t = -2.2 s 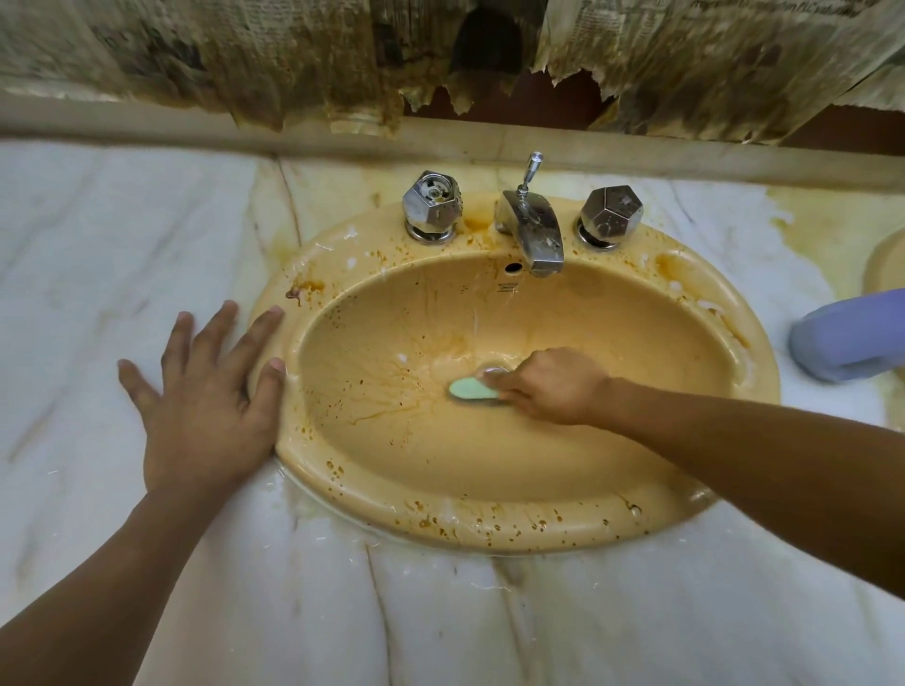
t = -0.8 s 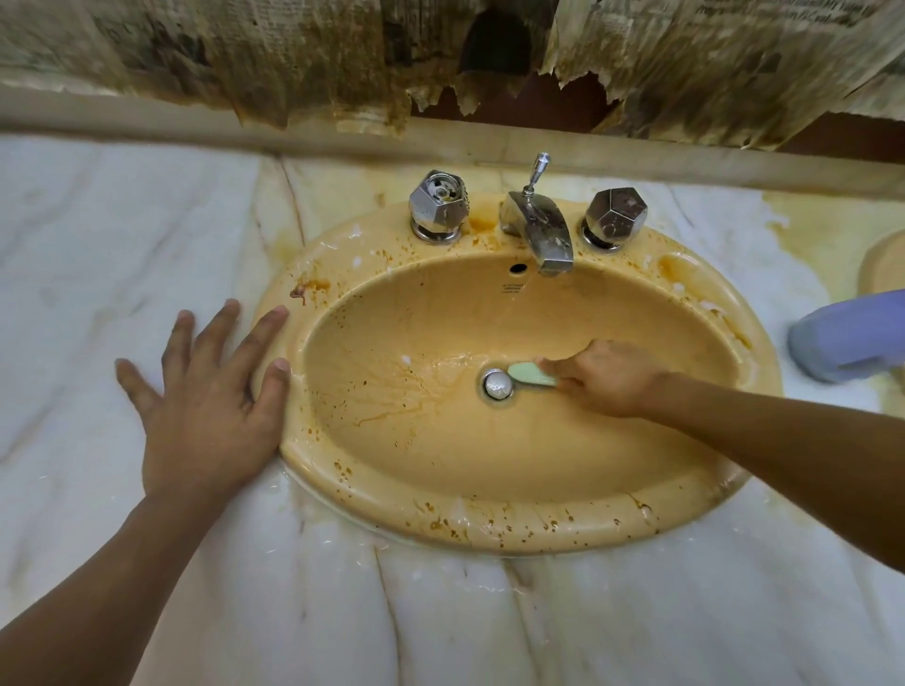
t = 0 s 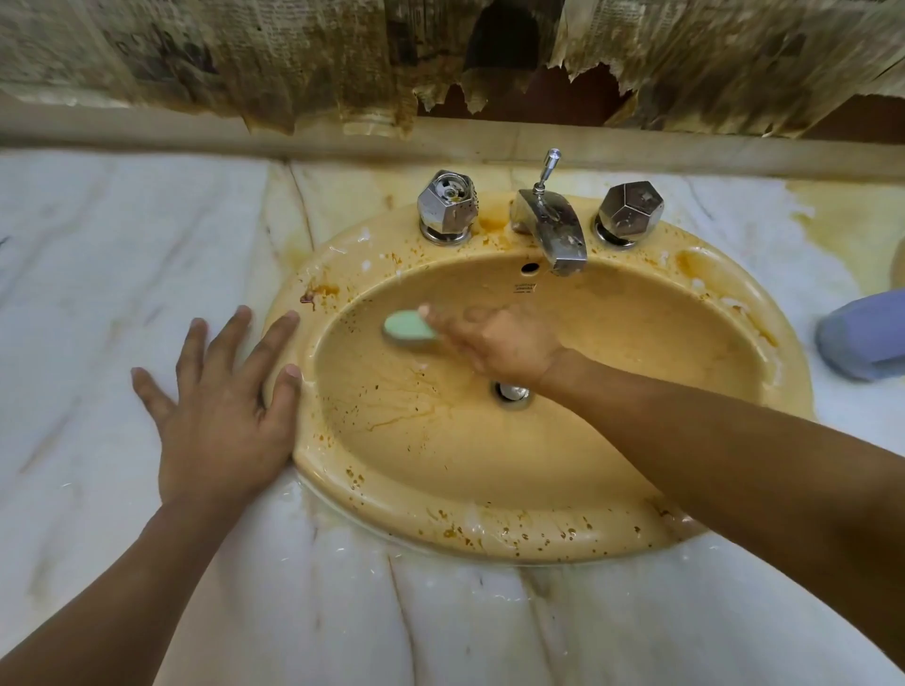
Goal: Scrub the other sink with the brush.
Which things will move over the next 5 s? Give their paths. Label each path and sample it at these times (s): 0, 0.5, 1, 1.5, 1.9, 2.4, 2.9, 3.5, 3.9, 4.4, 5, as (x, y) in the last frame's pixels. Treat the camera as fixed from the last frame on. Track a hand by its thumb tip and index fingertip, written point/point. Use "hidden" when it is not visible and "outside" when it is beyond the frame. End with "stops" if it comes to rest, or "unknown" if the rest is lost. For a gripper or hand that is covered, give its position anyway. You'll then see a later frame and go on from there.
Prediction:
mint green scrub brush: (413, 325) (411, 367) (498, 420) (485, 353) (447, 377) (403, 433) (441, 470) (498, 475) (415, 418) (384, 443) (397, 426)
left hand: (285, 366)/(282, 312) (284, 367)/(280, 312) (286, 366)/(280, 313) (285, 365)/(281, 313) (284, 367)/(279, 314) (287, 366)/(279, 312) (274, 361)/(257, 311) (237, 364)/(239, 325) (248, 352)/(244, 312) (260, 351)/(247, 312) (263, 350)/(250, 313)
right hand: (452, 341)/(424, 301) (441, 372)/(415, 345) (514, 413)/(494, 402) (512, 357)/(496, 330) (470, 385)/(455, 362) (434, 443)/(419, 429) (479, 470)/(451, 461) (521, 470)/(496, 468) (439, 420)/(424, 390) (412, 454)/(385, 418) (423, 433)/(403, 406)

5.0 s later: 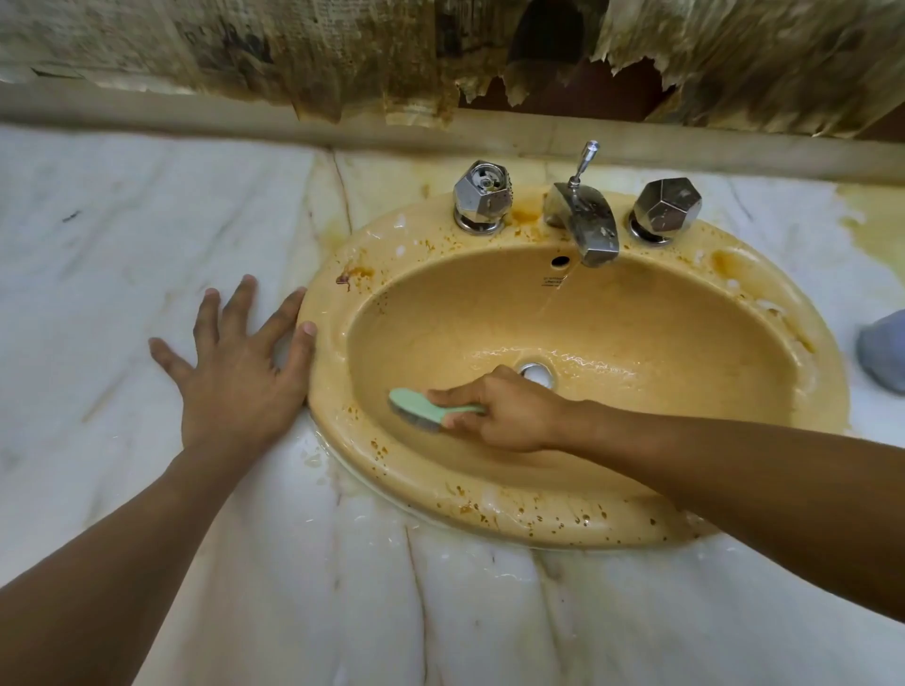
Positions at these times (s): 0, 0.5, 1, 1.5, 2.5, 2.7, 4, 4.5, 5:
mint green scrub brush: (421, 407) (566, 400) (558, 361) (601, 279) (625, 432) (630, 464) (530, 288) (473, 329) (469, 342)
left hand: (303, 323)/(291, 290) (309, 331)/(291, 292) (310, 329)/(293, 291) (310, 329)/(292, 290) (303, 334)/(286, 295) (305, 332)/(296, 293) (524, 307)/(502, 331) (456, 307)/(447, 293) (457, 327)/(450, 312)
right hand: (447, 416)/(428, 389) (592, 400)/(564, 380) (576, 355)/(560, 341) (666, 271)/(611, 241) unknown

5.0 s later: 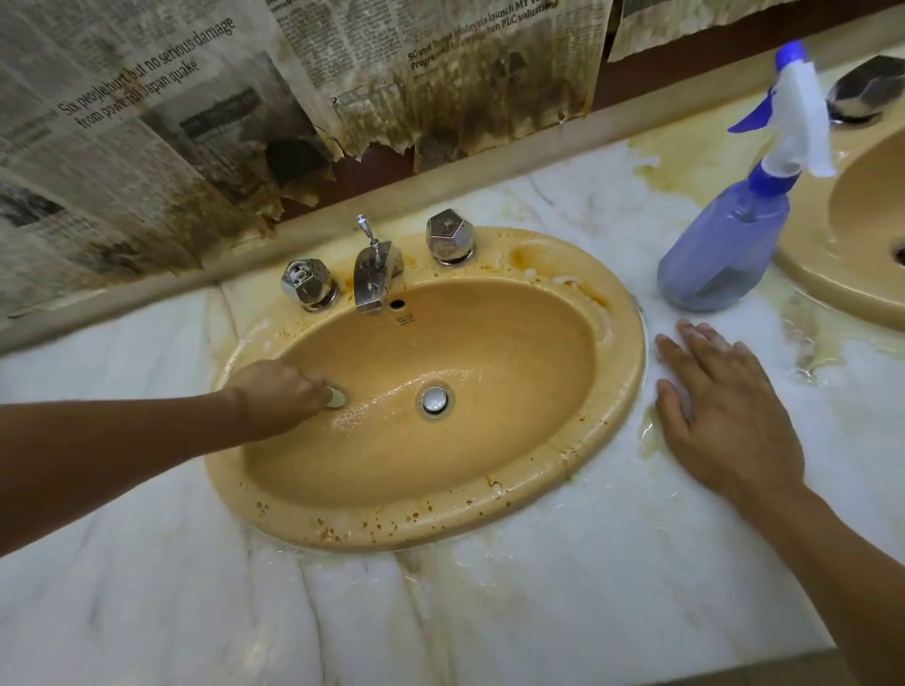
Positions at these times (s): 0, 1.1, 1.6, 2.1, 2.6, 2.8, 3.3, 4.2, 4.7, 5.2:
mint green scrub brush: (335, 397) (314, 474) (313, 476) (301, 462) (325, 478) (373, 482) (365, 489) (332, 382) (350, 362) (437, 312)
left hand: (311, 392)/(317, 379) (290, 473)/(269, 477) (296, 468)/(277, 479) (296, 457)/(267, 464) (303, 475)/(279, 490) (356, 478)/(342, 489) (345, 482)/(335, 503) (305, 388)/(328, 361) (313, 366)/(339, 331) (436, 343)/(430, 335)
right hand: (670, 383)/(671, 339) (663, 381)/(670, 337) (655, 381)/(667, 331) (654, 378)/(666, 325) (656, 376)/(667, 322) (655, 375)/(666, 321) (656, 375)/(666, 323) (656, 377)/(667, 323) (653, 377)/(662, 325) (515, 315)/(503, 331)

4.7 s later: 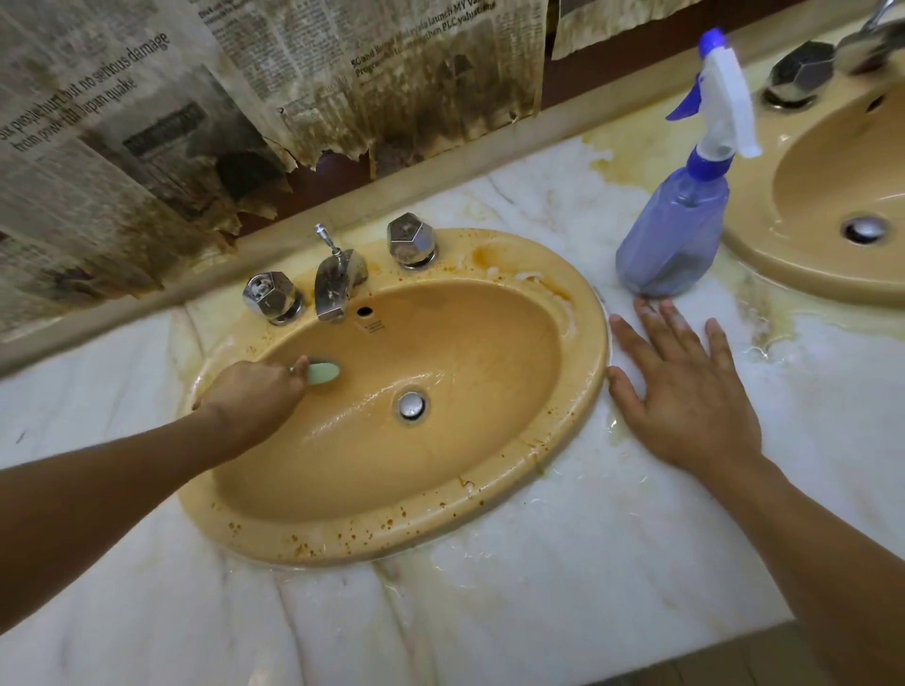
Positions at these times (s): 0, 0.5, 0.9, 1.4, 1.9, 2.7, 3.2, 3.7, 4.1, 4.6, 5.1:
mint green scrub brush: (320, 373) (397, 316) (389, 273) (368, 258) (372, 275) (378, 277) (392, 274) (361, 239) (362, 255) (308, 253) (319, 278)
left hand: (281, 379)/(307, 342) (398, 347)/(392, 340) (399, 339)/(400, 295) (182, 399)/(185, 380) (161, 424)/(149, 393) (160, 422)/(150, 392) (156, 424)/(152, 394) stops
right hand: (617, 365)/(623, 313) (472, 313)/(461, 330) (384, 293)/(392, 314) (377, 279)/(390, 267) (389, 284)/(385, 290) (401, 280)/(407, 291) (418, 287)/(420, 280) (381, 269)/(380, 266) (375, 262)/(379, 255) (314, 245)/(320, 242) (336, 261)/(332, 264)

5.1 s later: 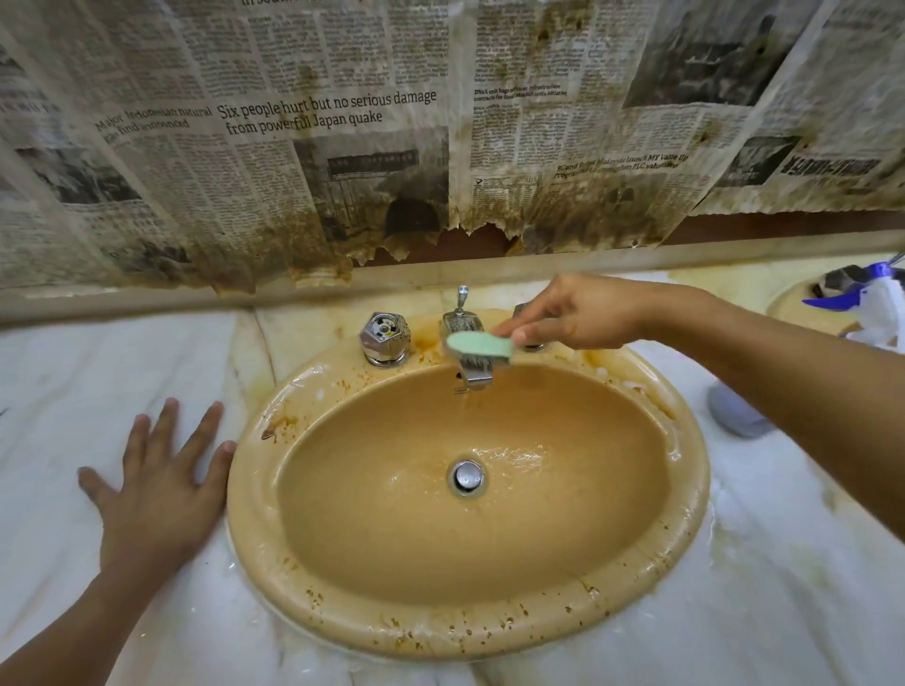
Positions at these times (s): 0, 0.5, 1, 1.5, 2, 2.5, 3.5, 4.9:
mint green scrub brush: (484, 345) (477, 339) (465, 332) (475, 315) (456, 341) (485, 392) (441, 314) (429, 333)
right hand: (515, 336)/(497, 335) (507, 334)/(489, 325) (493, 328)/(475, 316) (506, 317)/(490, 303) (486, 339)/(465, 325) (524, 397)/(498, 372) (463, 315)/(452, 304) (410, 362)/(418, 354)

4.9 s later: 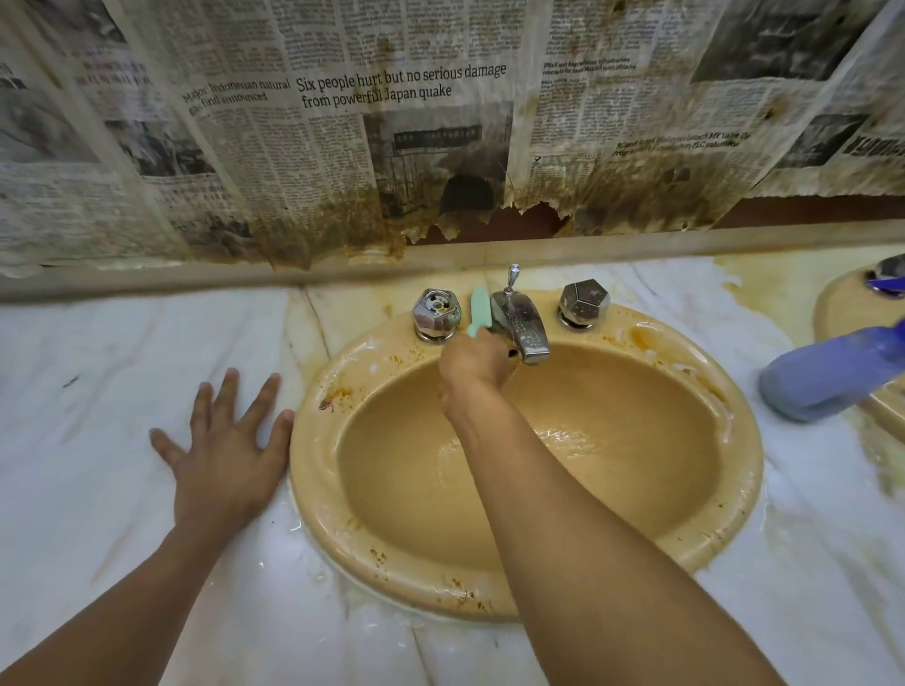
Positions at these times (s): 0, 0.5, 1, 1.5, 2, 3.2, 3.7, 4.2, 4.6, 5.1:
mint green scrub brush: (479, 311) (491, 271) (608, 300) (553, 283) (486, 285) (480, 270) (463, 307) (465, 301) (478, 316) (485, 336)
right hand: (461, 339)/(466, 333) (500, 290)/(507, 275) (637, 293)/(619, 300) (583, 270)/(570, 278) (516, 271)/(503, 274) (494, 283)/(486, 294) (459, 332)/(462, 330) (457, 325)/(459, 326) (480, 359)/(492, 332) (488, 380)/(507, 342)

